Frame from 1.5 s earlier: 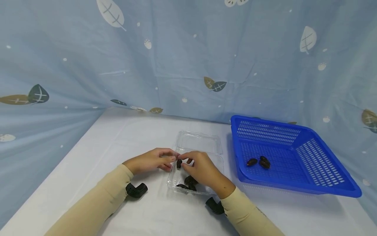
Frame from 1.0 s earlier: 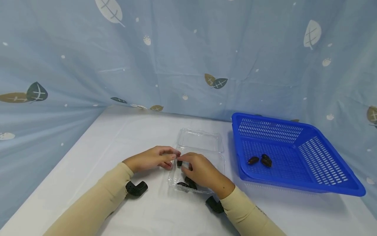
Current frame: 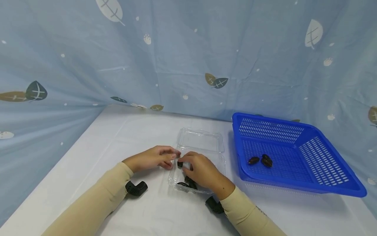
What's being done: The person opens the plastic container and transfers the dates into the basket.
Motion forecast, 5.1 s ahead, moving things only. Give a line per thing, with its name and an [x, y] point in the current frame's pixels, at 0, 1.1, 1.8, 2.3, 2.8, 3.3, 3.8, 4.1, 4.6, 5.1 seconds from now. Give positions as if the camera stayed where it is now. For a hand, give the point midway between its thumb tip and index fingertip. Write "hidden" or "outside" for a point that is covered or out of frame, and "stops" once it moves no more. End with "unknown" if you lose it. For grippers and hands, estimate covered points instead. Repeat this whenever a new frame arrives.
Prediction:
dark date: [180, 164] [185, 166] [185, 162] [187, 151] [215, 142] [256, 141] [266, 145] [268, 149] [269, 154] [271, 155]
right hand: [178, 167] [181, 169] [180, 165] [183, 154] [215, 146] [257, 143] [268, 148] [270, 151] [271, 155] [274, 157]

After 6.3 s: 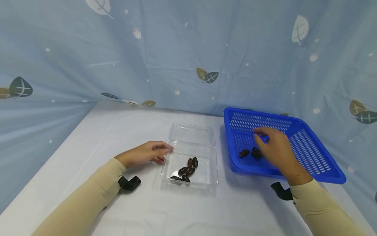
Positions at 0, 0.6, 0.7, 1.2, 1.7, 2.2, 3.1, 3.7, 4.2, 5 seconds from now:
dark date: [176, 178] [176, 178] [176, 178] [176, 178] [174, 177] [174, 174] [239, 141] [251, 144] [251, 150] [250, 151]
right hand: [254, 134] [202, 153] [196, 155] [174, 171] [173, 180] [173, 174] [240, 142] [254, 145] [253, 149] [244, 141]

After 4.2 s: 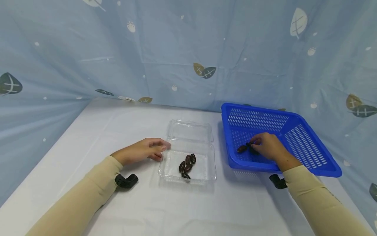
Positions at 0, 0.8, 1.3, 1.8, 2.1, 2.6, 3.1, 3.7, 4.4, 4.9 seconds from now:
right hand: [251, 145] [242, 137] [198, 148] [180, 154] [180, 160] [179, 166] [179, 168] [179, 170] [179, 169] [178, 167]

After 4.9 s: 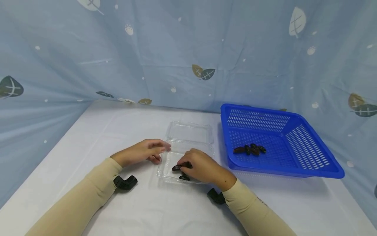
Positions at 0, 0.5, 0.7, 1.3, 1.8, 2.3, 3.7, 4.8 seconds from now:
dark date: [177, 168] [196, 144] [220, 135] [240, 135] [238, 144] [237, 146] [239, 150] [239, 150]
right hand: [177, 169] [198, 147] [222, 138] [243, 138] [240, 145] [240, 146] [181, 156] [182, 175]

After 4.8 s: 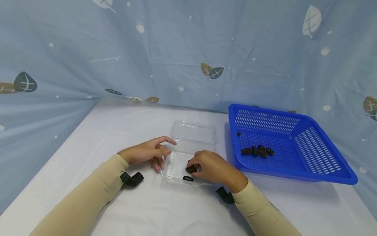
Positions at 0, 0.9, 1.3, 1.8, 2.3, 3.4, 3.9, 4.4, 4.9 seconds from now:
dark date: [191, 170] [200, 147] [243, 131] [255, 135] [253, 145] [247, 148] stops
right hand: [188, 174] [198, 149] [242, 134] [256, 138] [253, 147] [243, 138] [208, 147] [188, 153] [188, 160]

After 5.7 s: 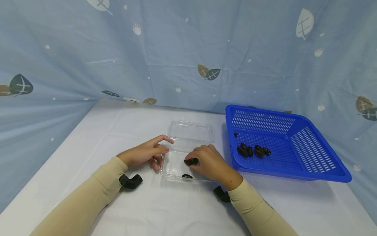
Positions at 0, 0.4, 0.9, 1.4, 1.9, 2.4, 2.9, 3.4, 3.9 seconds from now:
dark date: [188, 162] [188, 161] [187, 156] [220, 135] [247, 132] [243, 144] [241, 147] hidden hidden
right hand: [186, 166] [186, 164] [185, 158] [219, 139] [246, 135] [243, 146] [242, 147] [236, 136] [204, 147]

